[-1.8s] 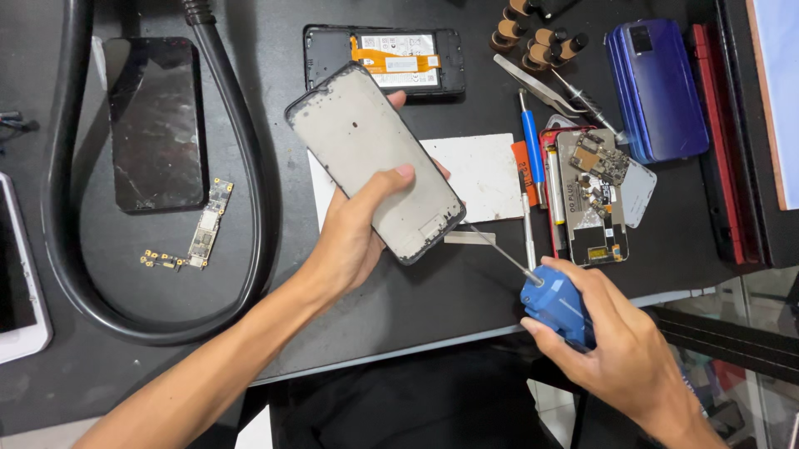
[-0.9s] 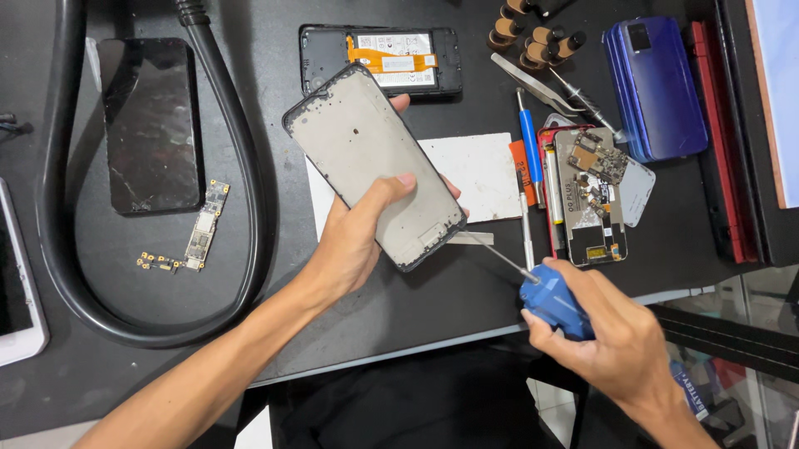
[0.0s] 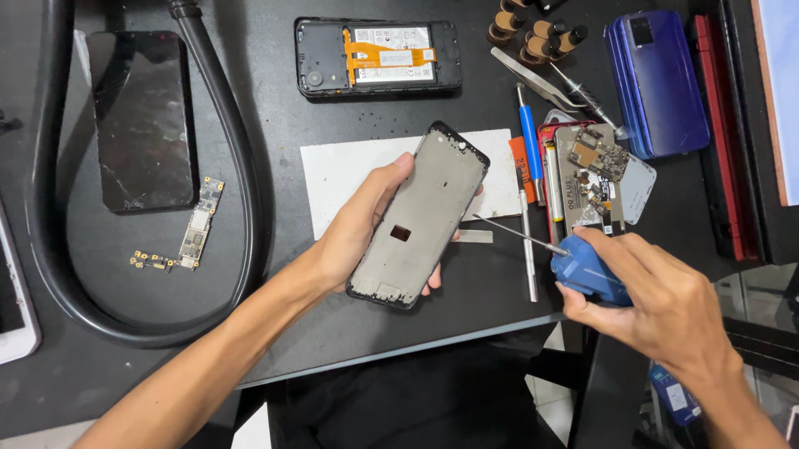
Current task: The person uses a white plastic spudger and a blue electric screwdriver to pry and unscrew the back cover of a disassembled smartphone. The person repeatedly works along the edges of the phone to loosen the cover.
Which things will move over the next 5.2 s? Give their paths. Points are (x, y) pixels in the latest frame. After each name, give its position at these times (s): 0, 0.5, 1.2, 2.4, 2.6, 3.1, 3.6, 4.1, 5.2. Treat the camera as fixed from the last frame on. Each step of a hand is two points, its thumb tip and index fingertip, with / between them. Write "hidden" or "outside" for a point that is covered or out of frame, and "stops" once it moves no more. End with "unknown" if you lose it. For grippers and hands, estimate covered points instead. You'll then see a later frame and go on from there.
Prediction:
blue electric screwdriver: (593, 271) (585, 270) (579, 274) (569, 282) (578, 275) (574, 276) (568, 281) (601, 256) (602, 256)
left hand: (401, 158)/(467, 191) (405, 162)/(471, 197) (402, 158)/(467, 194) (399, 155)/(467, 191) (395, 157)/(465, 184) (392, 151)/(465, 179) (392, 150)/(464, 186) (405, 163)/(465, 196) (411, 166)/(464, 208)
right hand: (565, 288)/(584, 234) (562, 288)/(578, 232) (556, 295)/(567, 235) (547, 302)/(557, 246) (554, 295)/(566, 238) (551, 296)/(562, 241) (545, 301)/(556, 242) (572, 270)/(593, 217) (574, 270)/(599, 217)

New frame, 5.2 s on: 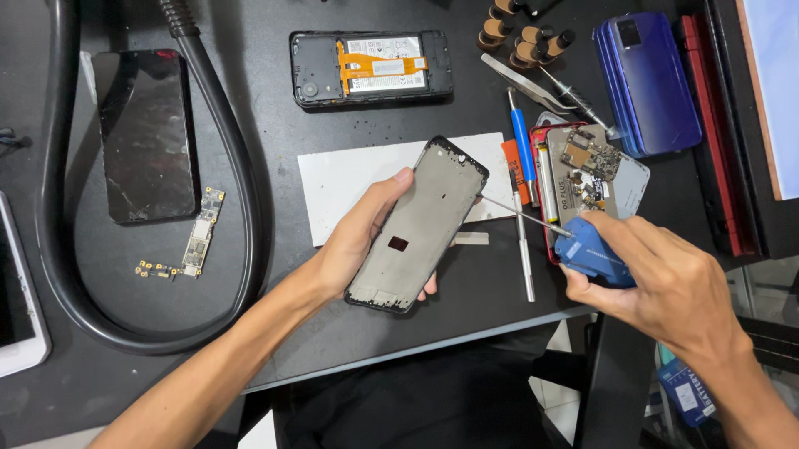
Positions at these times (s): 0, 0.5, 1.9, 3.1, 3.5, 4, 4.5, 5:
gray phone frame with black rim: (417, 224) (417, 223) (415, 220) (387, 218) stops
blue electric screwdriver: (595, 254) (600, 251) (579, 269) (619, 264) (587, 269) (577, 272) (589, 282) (609, 299)
left hand: (402, 171)/(458, 210) (399, 171)/(455, 204) (394, 162)/(463, 185) (396, 201)/(352, 148) (485, 280)/(476, 252) (454, 292)/(439, 277) (460, 319)/(454, 300) (487, 340)/(481, 326)
right hand: (569, 269)/(591, 216) (572, 266)/(593, 216) (554, 290)/(568, 230) (592, 283)/(610, 225) (565, 292)/(567, 231) (565, 299)/(559, 236) (586, 309)/(569, 249) (603, 325)/(591, 264)

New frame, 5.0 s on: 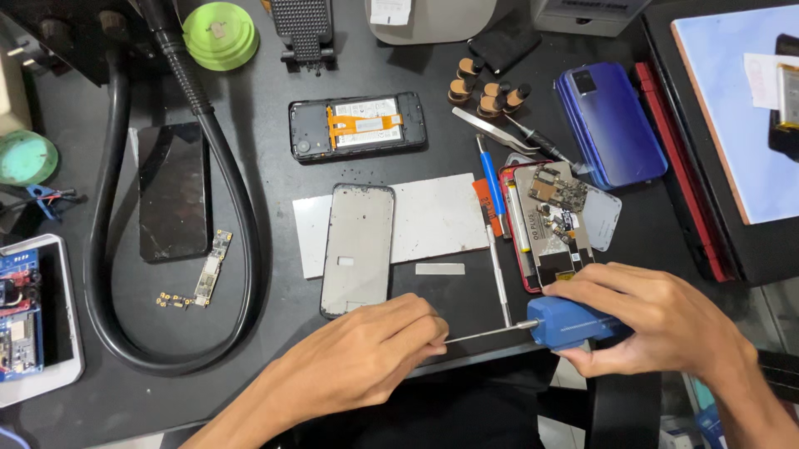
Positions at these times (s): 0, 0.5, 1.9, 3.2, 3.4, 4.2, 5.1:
gray phone frame with black rim: (358, 251) (358, 251) (359, 240) (345, 311) (346, 311) (361, 278) (350, 266)
blue electric screwdriver: (572, 322) (590, 284) (581, 284) (553, 268) (557, 271) (541, 285) (529, 279)
left hand: (436, 355)/(429, 342) (342, 226)/(341, 211) (380, 243)/(362, 195) (370, 246)/(405, 302) (371, 245)/(403, 302) (354, 227)/(401, 271) (328, 211)/(383, 228)
right hand: (570, 348)/(551, 289) (567, 311)/(576, 256) (553, 303)/(566, 246) (547, 300)/(531, 239) (553, 302)/(533, 243) (519, 304)/(532, 252) (509, 299)/(520, 247)

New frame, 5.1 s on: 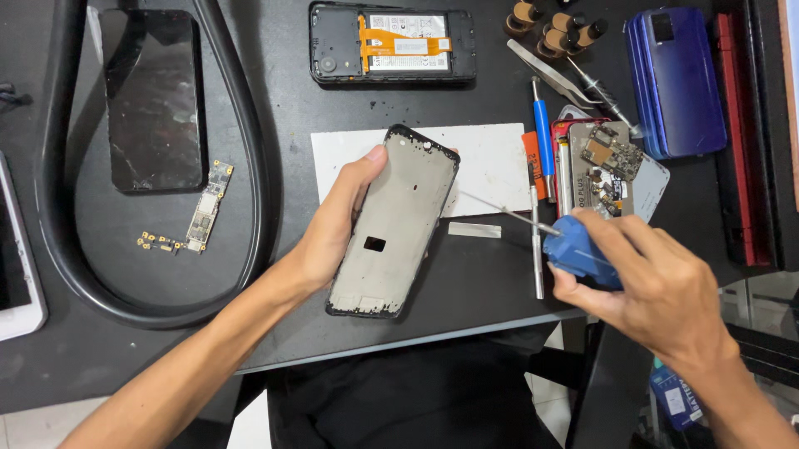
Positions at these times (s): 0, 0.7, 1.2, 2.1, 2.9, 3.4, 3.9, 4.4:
gray phone frame with black rim: (393, 222) (393, 223) (394, 222) (393, 222) (389, 217) (386, 220) (431, 151) (404, 269)
blue electric screwdriver: (584, 252) (578, 251) (580, 251) (573, 261) (559, 277) (541, 323) (510, 296) (537, 289)
left hand: (375, 153)/(430, 179) (378, 152)/(436, 178) (378, 153)/(435, 184) (375, 150)/(435, 179) (361, 141)/(426, 164) (380, 168)/(423, 174) (387, 157)/(419, 135) (432, 182)/(483, 240)
right hand: (555, 271)/(579, 217) (550, 276)/(572, 212) (552, 272)/(576, 212) (548, 290)/(569, 226) (540, 302)/(551, 239) (537, 345)/(512, 287) (527, 296)/(479, 242) (544, 321)/(500, 257)

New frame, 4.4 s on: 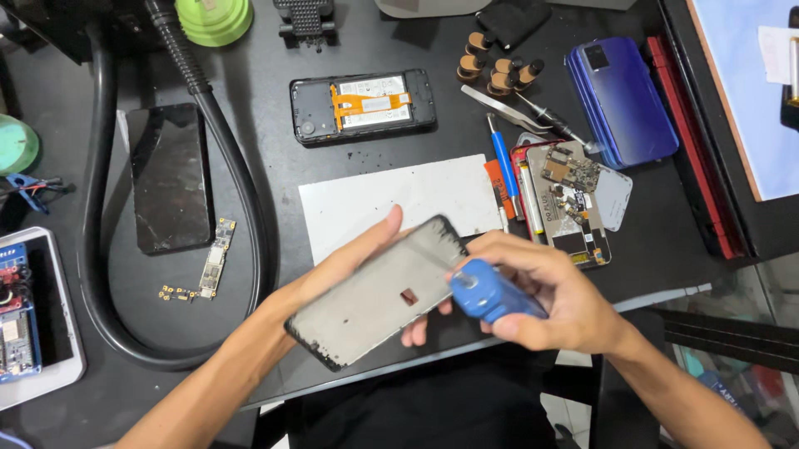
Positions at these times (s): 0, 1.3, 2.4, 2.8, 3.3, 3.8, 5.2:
gray phone frame with black rim: (378, 292) (346, 292) (345, 285) (356, 271) (357, 273) (366, 271) (364, 251)
blue electric screwdriver: (496, 297) (575, 254) (569, 273) (571, 265) (554, 270) (588, 245) (653, 234)
slim silver-white blade tool: (504, 224) (504, 224) (504, 224) (504, 224) (504, 224) (504, 224) (502, 248)
left hand: (391, 215)/(447, 260) (376, 206)/(423, 257) (371, 201)/(426, 252) (363, 194)/(417, 237) (364, 195)/(422, 237) (360, 194)/(415, 231) (360, 240)/(364, 226)
right hand: (500, 324)/(464, 273) (557, 286)/(542, 222) (547, 304)/(543, 240) (540, 286)/(549, 230) (526, 290)/(531, 236) (547, 259)/(570, 207) (509, 294)/(518, 259)

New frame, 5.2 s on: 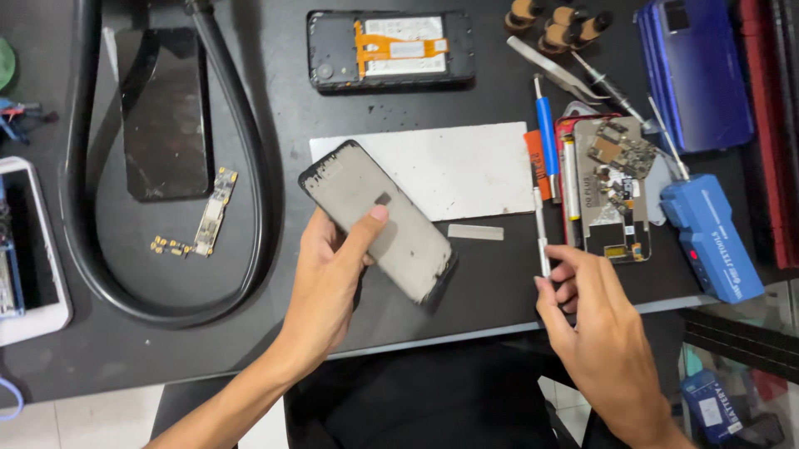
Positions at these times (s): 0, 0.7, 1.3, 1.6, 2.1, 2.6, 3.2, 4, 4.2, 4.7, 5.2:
gray phone frame with black rim: (378, 222) (364, 232) stops
slim silver-white blade tool: (542, 237) (616, 258) (490, 324) (471, 316) (473, 314) (470, 311) (460, 299) (483, 312) (485, 315) (478, 308) (485, 315)
left hand: (376, 210)/(381, 194) (346, 288)/(373, 234) (344, 270)/(376, 242) (354, 276)/(388, 240) (347, 272)/(389, 240) (348, 275)/(389, 243) (351, 276)/(388, 242) (347, 277)/(384, 242) (349, 277)/(384, 242) (349, 281)/(388, 243) (351, 284)/(388, 242)
right hand: (535, 286)/(551, 248) (591, 257)/(599, 246) (456, 307)/(461, 285) (442, 296)/(446, 280) (443, 293)/(450, 281) (442, 290)/(442, 272) (434, 282)/(432, 265) (451, 291)/(454, 273) (451, 293)/(458, 277) (448, 290)/(453, 275) (451, 294)/(459, 282)

